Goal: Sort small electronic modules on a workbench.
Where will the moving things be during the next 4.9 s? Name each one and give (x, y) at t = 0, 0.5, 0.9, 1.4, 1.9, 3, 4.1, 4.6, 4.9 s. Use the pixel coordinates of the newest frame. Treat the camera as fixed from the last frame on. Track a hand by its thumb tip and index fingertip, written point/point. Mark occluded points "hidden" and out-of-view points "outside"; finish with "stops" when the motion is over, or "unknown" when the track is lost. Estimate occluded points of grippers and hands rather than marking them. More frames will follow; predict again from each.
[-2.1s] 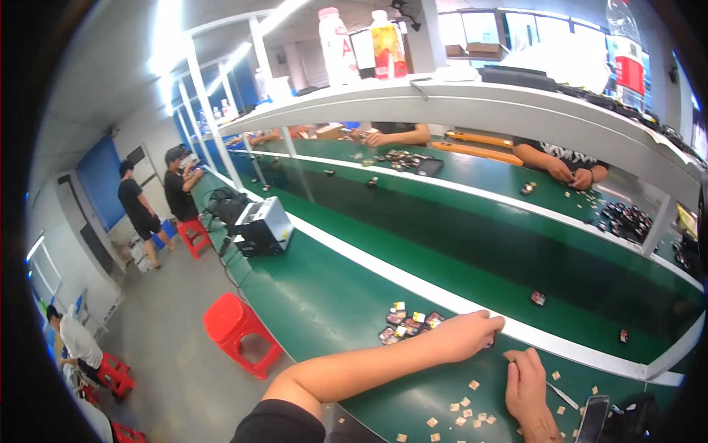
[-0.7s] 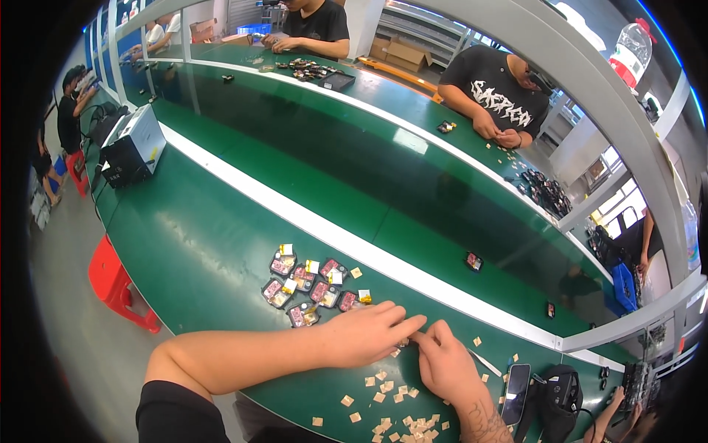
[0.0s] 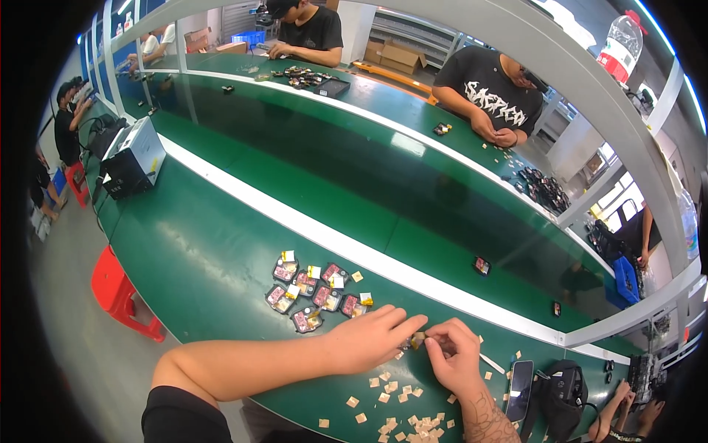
black electronic module with pink board: (410, 342) (411, 350) (406, 351) (401, 358) (405, 356) (405, 343) (469, 277) (479, 256) (479, 256)
black electronic module with pink board: (353, 306) (353, 306) (353, 306) (353, 306) (353, 306) (353, 306) (353, 306) (353, 306) (368, 313)
left hand: (395, 351)/(421, 318) (405, 357)/(416, 344) (400, 354)/(404, 343) (401, 350)/(404, 341) (399, 356)/(415, 337) (398, 356)/(408, 337) (425, 263)/(421, 254) (367, 276)/(382, 253) (354, 318)/(376, 301)
right hand: (426, 341)/(428, 333) (426, 343)/(430, 340) (425, 347)/(423, 336) (420, 346)/(418, 336) (419, 340)/(420, 335) (417, 336)/(417, 330) (408, 334)/(413, 323) (397, 340)/(398, 334) (404, 339)/(401, 325)

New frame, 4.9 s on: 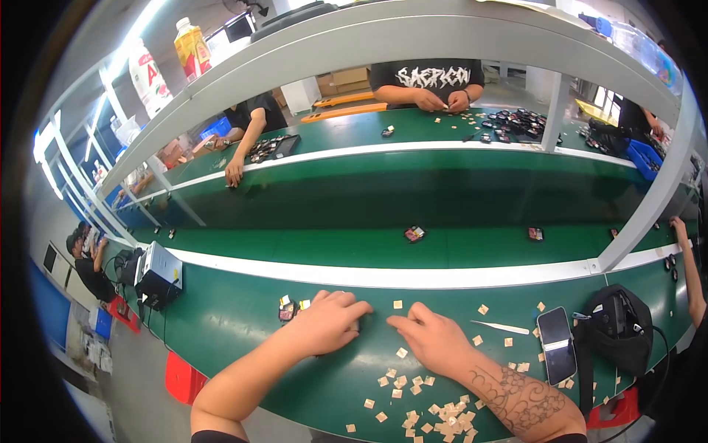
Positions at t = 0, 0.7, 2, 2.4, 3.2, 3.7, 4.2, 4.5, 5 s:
black electronic module with pink board: (357, 322) (392, 327) (393, 339) (387, 340) (382, 343) (381, 341) (377, 334) (383, 298) (361, 241)
metal tweezers: hidden (420, 330) (443, 335) (432, 340) (436, 339) (435, 334) (421, 333) (433, 319) hidden
left hand: (357, 331)/(372, 310) (399, 343)/(409, 304) (405, 358)/(407, 348) (407, 356)/(406, 344) (410, 356)/(409, 340) (407, 355)/(404, 335) (401, 345)/(400, 328) (393, 300)/(390, 288) (335, 296)/(343, 268)
right hand: (406, 336)/(397, 323) (432, 337)/(426, 331) (431, 344)/(421, 332) (421, 344)/(413, 332) (424, 343)/(419, 335) (422, 335)/(421, 324) (409, 337)/(407, 326) (419, 321)/(420, 307) (413, 327)/(415, 326)

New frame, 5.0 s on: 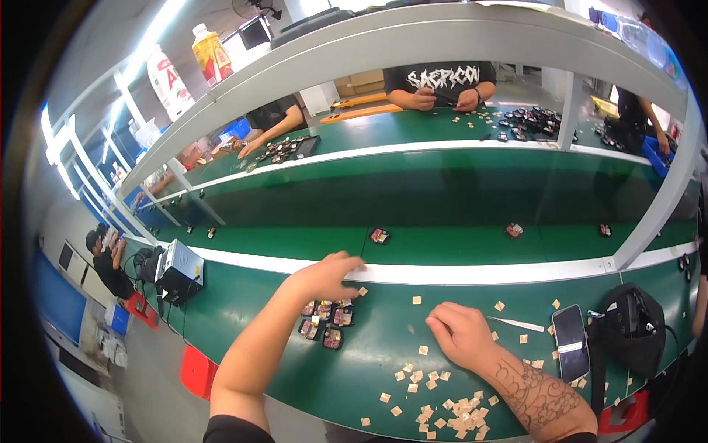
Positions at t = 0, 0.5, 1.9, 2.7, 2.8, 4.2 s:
black electronic module with pink board: (344, 301) (364, 306) (407, 335) (416, 339) (416, 339) (411, 332)
left hand: (354, 292)/(362, 265) (364, 299)/(370, 290) (416, 347)/(421, 323) (418, 346)/(427, 323) (418, 345)/(427, 323) (414, 346)/(420, 318)
right hand: (429, 322)/(431, 321) (429, 321)/(430, 319) (436, 345)/(428, 333) (442, 340)/(435, 333) (441, 341)/(434, 333) (443, 334)/(439, 322)

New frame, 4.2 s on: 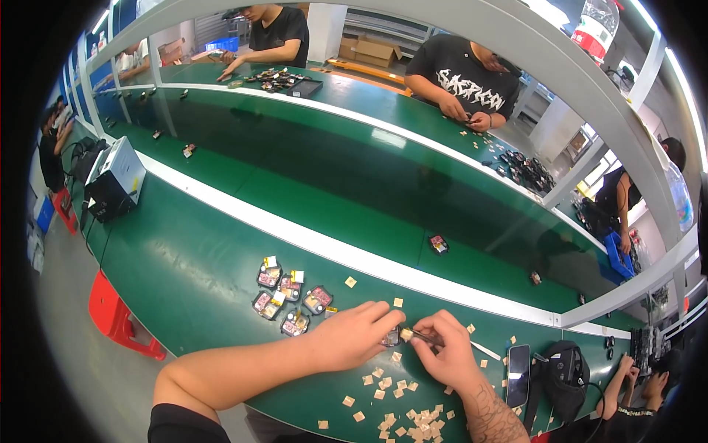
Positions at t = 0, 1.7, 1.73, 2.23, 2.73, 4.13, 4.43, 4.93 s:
black electronic module with pink board: (393, 337) (388, 343) (387, 343) (402, 343) (447, 343) (464, 255) stops
black electronic module with pink board: (317, 300) (317, 300) (317, 300) (317, 300) (317, 300) (390, 320) (394, 327) (405, 334)
left hand: (382, 349)/(399, 322) (387, 352)/(396, 334) (386, 353)/(396, 334) (386, 351)/(396, 332) (387, 344)/(390, 320) (391, 321)/(399, 309) (363, 343)/(384, 310) (404, 349)/(419, 300)
right hand: (413, 342)/(413, 329) (409, 345)/(403, 332) (409, 345)/(403, 333) (407, 337)/(406, 328) (393, 335)/(394, 327) (423, 323)/(420, 310) (421, 324)/(415, 313) (430, 334)/(428, 329)

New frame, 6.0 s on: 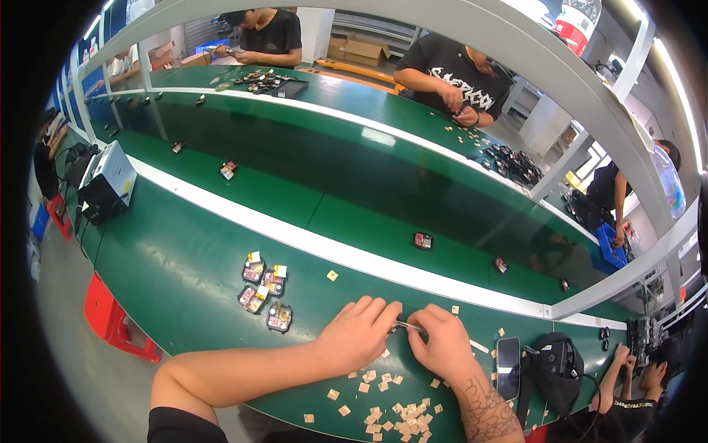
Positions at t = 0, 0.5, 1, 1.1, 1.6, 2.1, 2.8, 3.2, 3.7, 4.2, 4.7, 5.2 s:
black electronic module with pink board: (393, 328) (392, 329) (389, 326) (388, 324) (390, 322) (384, 327) (383, 329) (381, 328) (384, 327) (382, 326) stops
left hand: (380, 338)/(398, 308) (378, 338)/(395, 312) (376, 337)/(392, 312) (376, 337)/(392, 312) (374, 334)/(393, 314) (371, 338)/(391, 315) (370, 337)/(389, 320) (368, 338)/(386, 323) (367, 339)/(383, 331) (366, 337)/(378, 329) stops
right hand: (410, 330)/(412, 325) (408, 332)/(412, 328) (402, 328)/(404, 311) (411, 326)/(411, 312) (404, 333)/(406, 329) (396, 332)/(397, 315) (398, 328)/(395, 318) (402, 329)/(397, 319) (404, 333)/(401, 321) (393, 332)/(389, 320) stops

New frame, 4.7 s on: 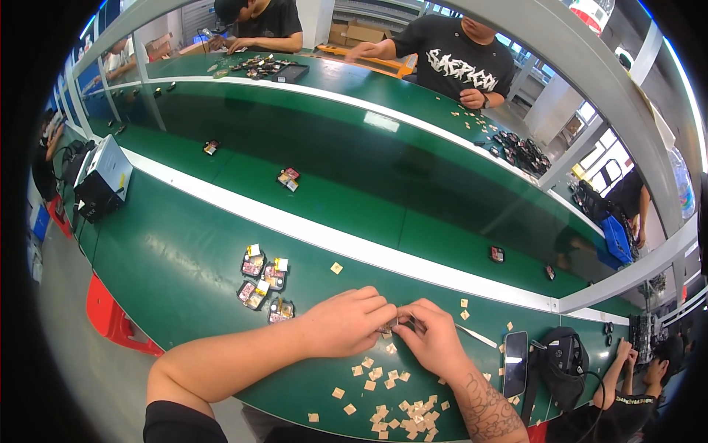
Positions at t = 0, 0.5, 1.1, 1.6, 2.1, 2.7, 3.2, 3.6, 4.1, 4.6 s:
black electronic module with pink board: (389, 326) (387, 329) (408, 331) (428, 332) (440, 214) stops
black module with yellow-taped battery: (289, 178) (289, 178) (289, 178) (289, 178) (289, 178) (317, 153) hidden hidden hidden hidden
black module with yellow-taped battery: (211, 147) (211, 147) (211, 147) (211, 147) (211, 147) (211, 147) (253, 146) (241, 149) (123, 214) (102, 238)
left hand: (374, 333)/(386, 321) (376, 332)/(386, 318) (376, 332)/(383, 319) (385, 318)/(390, 305) (363, 199)/(365, 182) (307, 176)/(315, 159) (255, 158)/(256, 141) (242, 164)/(244, 151) (131, 223)/(126, 212) (134, 235)/(118, 207)
right hand: (396, 327)/(397, 313) (394, 325)/(396, 317) (398, 325)/(402, 308) (396, 320)/(401, 313) (395, 318)/(404, 297) (392, 318)/(398, 303) (393, 321)/(398, 307) stops

